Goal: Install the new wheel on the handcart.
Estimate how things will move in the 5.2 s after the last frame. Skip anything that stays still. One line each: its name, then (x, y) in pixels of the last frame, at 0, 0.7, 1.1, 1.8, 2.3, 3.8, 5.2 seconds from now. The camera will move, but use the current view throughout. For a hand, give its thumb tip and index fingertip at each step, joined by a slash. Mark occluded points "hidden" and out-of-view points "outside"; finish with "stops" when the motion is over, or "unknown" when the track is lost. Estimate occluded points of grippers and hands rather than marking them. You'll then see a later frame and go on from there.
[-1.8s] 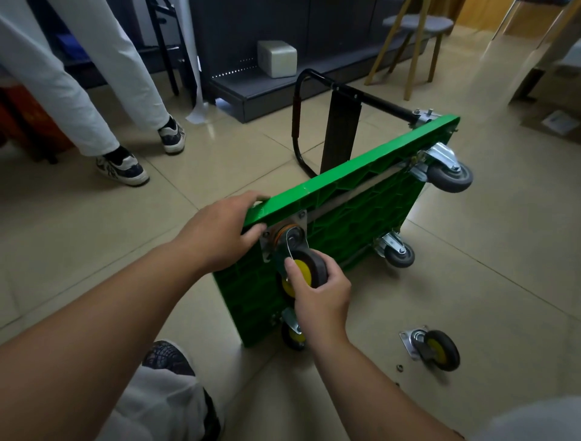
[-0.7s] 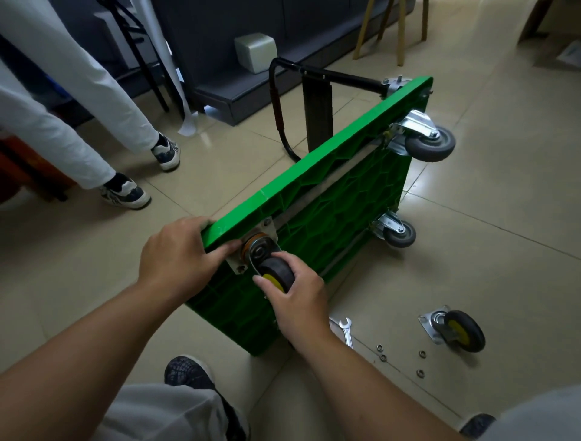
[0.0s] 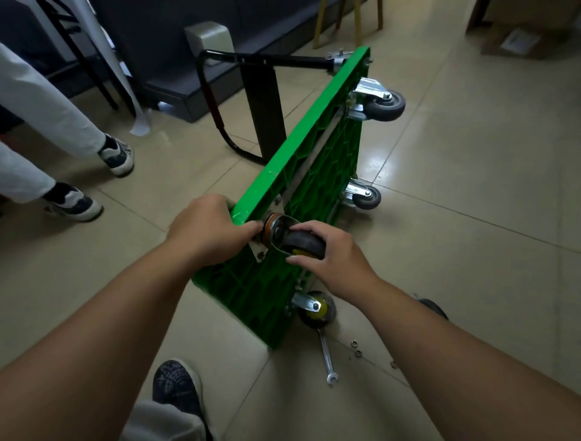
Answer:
green platform handcart: (295, 186) (322, 182) (323, 185) (323, 185) (327, 180) (324, 188) (318, 187)
black and yellow caster wheel with orange ring: (296, 239) (333, 234) (345, 233) (344, 231) (343, 234) (331, 232) (332, 237)
small metal nut: (358, 354) (358, 354) (358, 354) (361, 353) (378, 255) (308, 238) hidden
left hand: (263, 219)/(239, 225) (297, 206)/(279, 198) (311, 208)/(297, 197) (311, 208)/(297, 200) (304, 217)/(300, 156) (302, 239)/(301, 176) (309, 214)/(298, 176)
right hand: (286, 261)/(290, 230) (356, 332)/(360, 318) (352, 360)/(359, 348) (359, 351)/(364, 351) (376, 259)/(383, 254) (309, 246)/(313, 227) (300, 240)/(306, 249)

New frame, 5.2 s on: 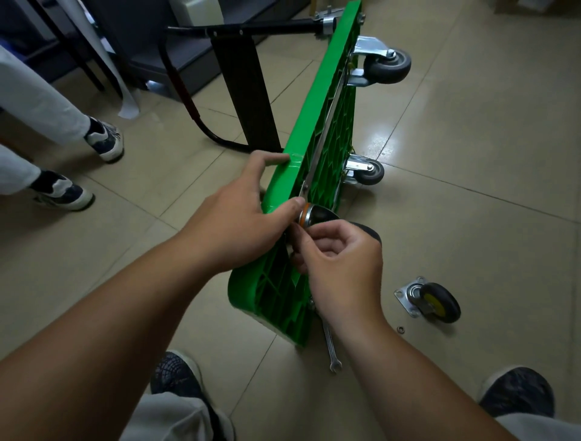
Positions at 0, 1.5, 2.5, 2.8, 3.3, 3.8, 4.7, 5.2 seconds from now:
green platform handcart: (313, 164) (314, 164) (316, 163) (315, 165) (316, 166) (311, 164) (300, 171) (303, 170)
black and yellow caster wheel with orange ring: (331, 221) (345, 231) (341, 235) (341, 236) (345, 236) (337, 238) (330, 232) (334, 230)
silver open-end wrench: (330, 344) (330, 344) (330, 344) (330, 344) (330, 344) (330, 344) (340, 353) (345, 361)
left hand: (303, 195)/(290, 151) (291, 210)/(298, 138) (291, 210)/(297, 138) (290, 209)/(297, 138) (293, 209)/(299, 140) (294, 204)/(296, 137) (303, 199)/(299, 137) (304, 199)/(300, 137)
right hand: (294, 226)/(302, 235) (293, 247)/(296, 232) (298, 241)/(292, 250) (287, 255)/(291, 239) (284, 266)/(298, 237) (328, 347)/(331, 315) (353, 396)/(348, 381) (349, 374)/(346, 367)

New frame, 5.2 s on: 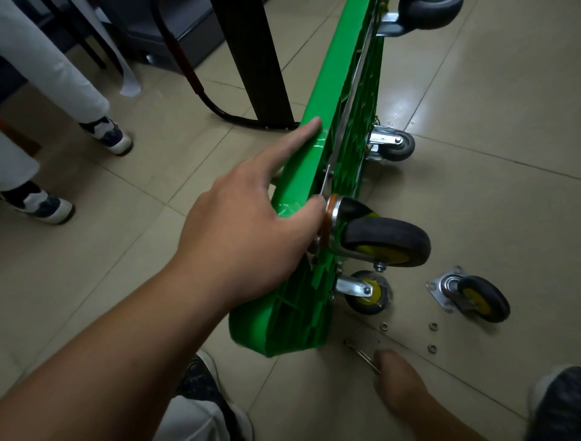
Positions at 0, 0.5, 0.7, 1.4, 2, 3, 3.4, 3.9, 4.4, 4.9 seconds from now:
green platform handcart: (327, 150) (354, 146) (376, 172) (385, 184) (378, 184) (386, 170) (391, 163) (389, 174) (379, 180) (390, 169)
black and yellow caster wheel with orange ring: (375, 238) (402, 253) (443, 281) (463, 297) (453, 296) (451, 276) (456, 274) (457, 286) (445, 278) (458, 282)
left hand: (329, 193)/(323, 102) (331, 203)/(334, 108) (364, 230)/(363, 131) (389, 222)/(392, 121) (372, 193)/(391, 124) (381, 225)/(388, 106) (381, 221)/(393, 104) (397, 231)/(401, 100) (371, 220)/(386, 107) (395, 225)/(398, 102)
right hand: (375, 375)/(372, 368) (390, 355)/(383, 343) (469, 390)/(467, 401) (398, 379)/(401, 323) (375, 378)/(363, 326) (412, 347)/(420, 300) (383, 342)/(385, 298) (392, 370)/(378, 412) (405, 353)/(410, 313) (377, 372)/(385, 306)

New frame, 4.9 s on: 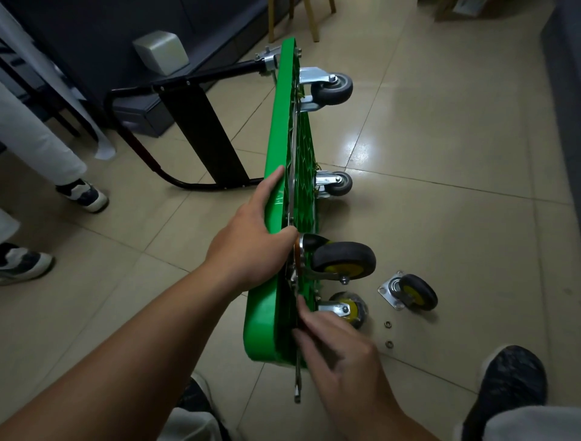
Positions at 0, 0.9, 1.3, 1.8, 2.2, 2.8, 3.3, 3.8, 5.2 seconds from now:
silver open-end wrench: (298, 336) (320, 383) (327, 304) (301, 305) (292, 345) (314, 303) (299, 300) (305, 343) (291, 345)
left hand: (299, 229)/(289, 157) (294, 228)/(286, 155) (287, 227)/(284, 159) stops
right hand: (300, 327)/(301, 283) (297, 369)/(309, 333) (326, 313)/(319, 302) (307, 307)/(300, 296) (285, 304)/(286, 315) (315, 313)/(311, 293) (300, 303)/(298, 288) (296, 306)/(294, 310) (283, 307)/(284, 316)

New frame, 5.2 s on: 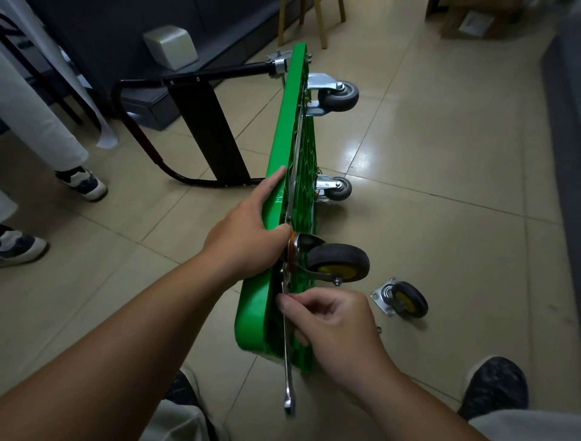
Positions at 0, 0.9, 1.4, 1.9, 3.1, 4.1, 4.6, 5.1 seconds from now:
silver open-end wrench: (287, 338) (303, 298) (297, 337) (312, 340) (285, 325) (340, 315) (301, 290) (294, 293)
right hand: (282, 301)/(281, 310) (297, 296)/(293, 283) (289, 294)/(288, 302) (302, 319)/(303, 314) (277, 273)/(275, 292) (336, 320)/(316, 321) (310, 293)/(293, 299) (293, 294)/(281, 296)

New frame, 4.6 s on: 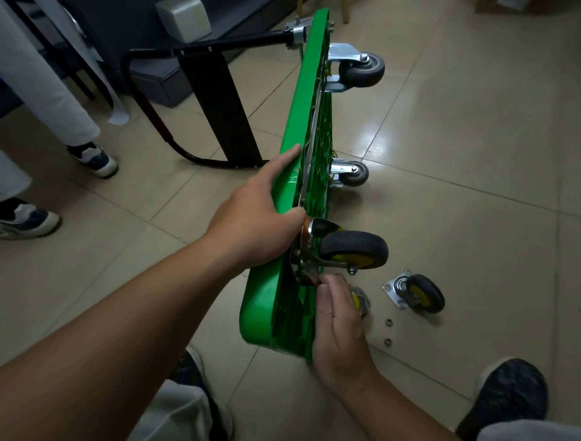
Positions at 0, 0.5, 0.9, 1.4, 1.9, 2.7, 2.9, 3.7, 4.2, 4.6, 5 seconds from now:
silver open-end wrench: (313, 280) (304, 283) (300, 337) (341, 288) (305, 280) (316, 355) (336, 280) (299, 277) (311, 310) (303, 284) (302, 277)
right hand: (323, 283)/(304, 289) (304, 284)/(291, 285) (295, 279)/(295, 323) (345, 289)/(333, 311) (304, 281)/(300, 292) (293, 275)/(303, 331) (342, 287)/(343, 316) (297, 281)/(286, 291) (292, 285)/(300, 315) (299, 280)/(301, 309) (302, 282)/(300, 305)

